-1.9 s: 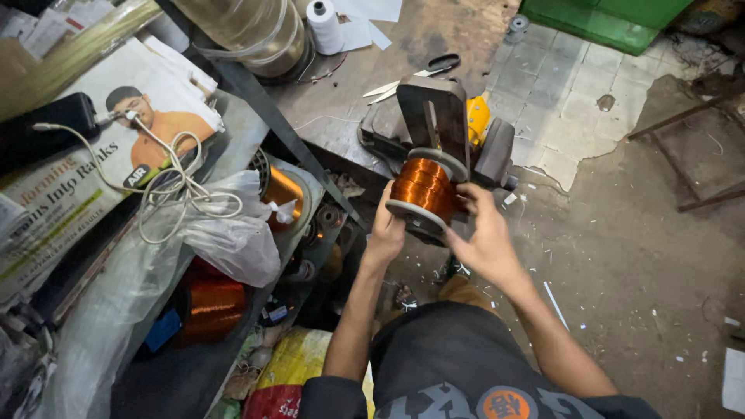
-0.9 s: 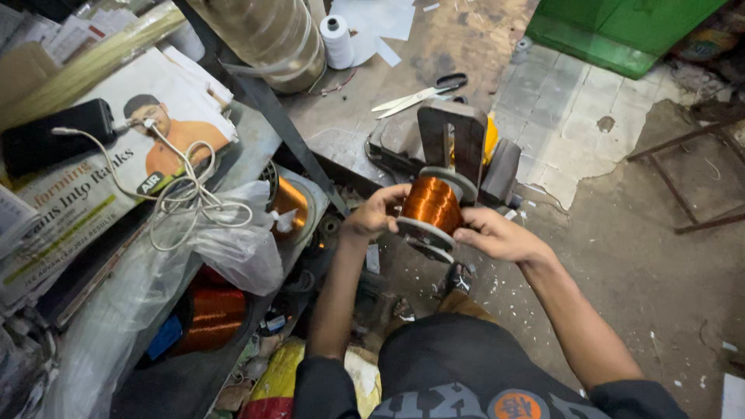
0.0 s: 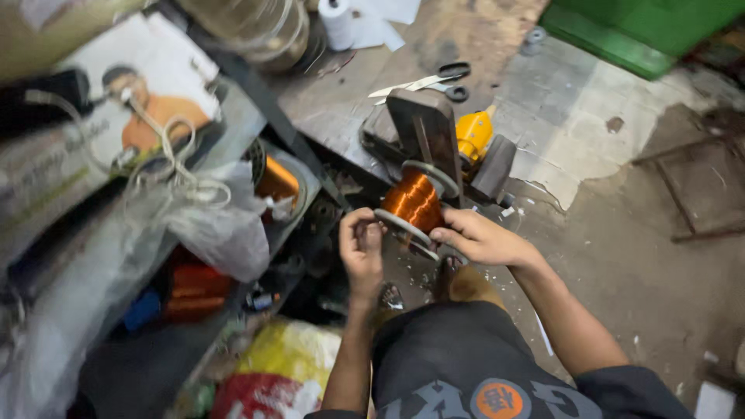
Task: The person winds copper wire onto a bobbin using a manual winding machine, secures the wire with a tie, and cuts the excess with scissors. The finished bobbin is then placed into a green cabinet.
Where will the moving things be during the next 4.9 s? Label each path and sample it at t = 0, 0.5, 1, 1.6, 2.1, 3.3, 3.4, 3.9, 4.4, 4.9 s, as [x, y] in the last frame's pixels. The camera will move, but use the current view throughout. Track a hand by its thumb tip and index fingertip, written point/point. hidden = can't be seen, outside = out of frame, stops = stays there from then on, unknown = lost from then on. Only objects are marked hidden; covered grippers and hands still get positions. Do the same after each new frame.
copper wire coil: [414, 203] [418, 212] [428, 216] [421, 218] [424, 213] [423, 213] [424, 214] [421, 214] [415, 213] [421, 218]
gray flanged spool: [417, 204] [415, 206] [428, 216] [419, 217] [421, 211] [403, 199] [403, 201] [400, 199] [394, 199] [399, 204]
slotted metal winding arm: [428, 143] [422, 144] [460, 167] [437, 158] [432, 151] [418, 159] [417, 160] [421, 164] stops
left hand: [378, 227]/[372, 214] [392, 243]/[379, 231] [413, 248]/[401, 246] [398, 247]/[388, 245] [399, 241]/[387, 239] [368, 225]/[380, 230] stops
right hand: [435, 234]/[434, 235] [452, 241]/[438, 217] [496, 148]/[484, 141] [465, 161]/[449, 159] [468, 168]/[452, 162] [444, 162]/[429, 152] [442, 162]/[428, 151] [454, 160]/[433, 149] [448, 152]/[424, 144] [448, 155]/[431, 146]

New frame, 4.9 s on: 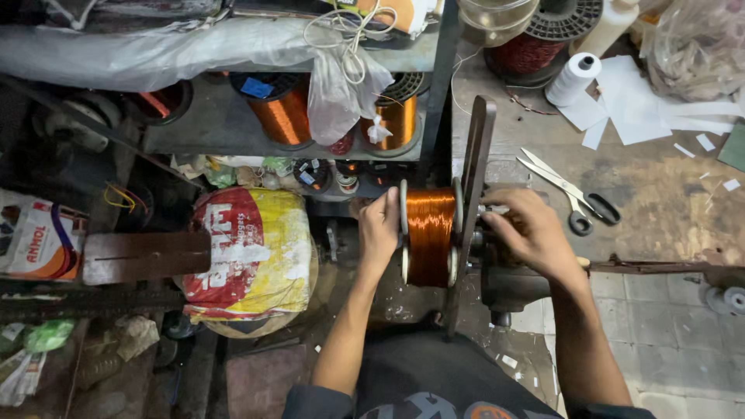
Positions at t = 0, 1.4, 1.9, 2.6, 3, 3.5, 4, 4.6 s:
copper wire coil: [430, 233] [440, 223] [436, 211] [434, 211] [427, 213] [421, 221] [398, 230] [389, 240]
gray flanged spool: [431, 208] [448, 223] [416, 204] [419, 205] [418, 206] [421, 212] [414, 203] [414, 203]
slotted metal winding arm: [470, 204] [498, 182] [483, 178] [478, 169] [483, 180] [490, 200] [478, 180] [478, 180]
left hand: [393, 191]/[398, 209] [428, 244]/[441, 239] [415, 209]/[442, 199] [399, 207]/[440, 208] [400, 208]/[417, 205] [400, 211]/[410, 194] [384, 209]/[386, 191] [383, 222]/[392, 198]
right hand: [496, 220]/[495, 203] [392, 240]/[432, 237] [405, 237]/[429, 231] [418, 242]/[426, 239] [410, 243]/[437, 243] [407, 253]/[431, 251] [393, 252]/[419, 252] [382, 259]/[411, 260]

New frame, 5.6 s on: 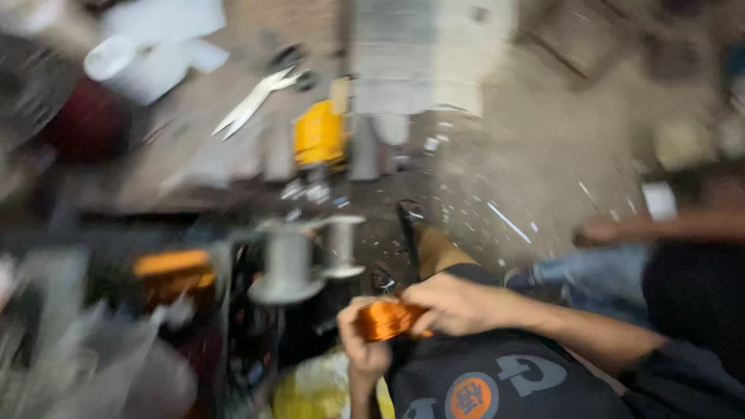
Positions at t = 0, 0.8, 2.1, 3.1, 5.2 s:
copper wire coil: [390, 320] [534, 234] hidden hidden hidden
gray flanged spool: [286, 262] hidden [296, 242] [288, 236] [278, 238]
slotted metal winding arm: hidden hidden [264, 191] [242, 184] [259, 185]
left hand: [386, 317]/[373, 302] [546, 245]/[514, 199] [261, 281]/[275, 265] [246, 281]/[271, 260] [281, 318]/[270, 328]
right hand: [414, 325]/[416, 309] [553, 224]/[543, 211] [321, 180]/[291, 175] [295, 148]/[269, 174] [286, 86]/[251, 83]

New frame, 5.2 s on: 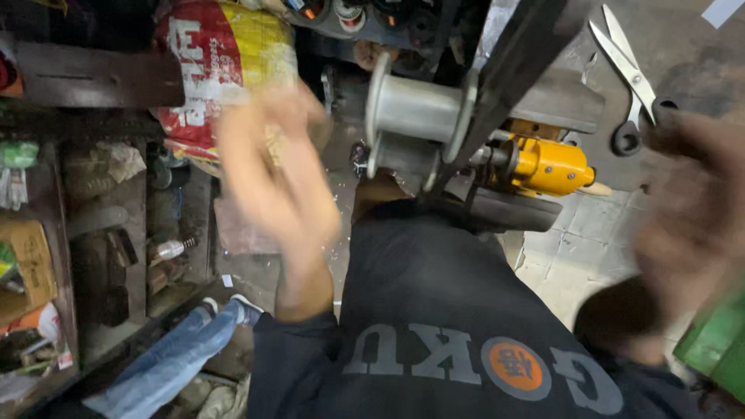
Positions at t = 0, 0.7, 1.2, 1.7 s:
left hand: [312, 100]/[304, 79] [363, 51]/[400, 69] stops
right hand: [634, 153]/[665, 105] [489, 146]/[503, 120] [482, 153]/[492, 127] [488, 148]/[494, 124]

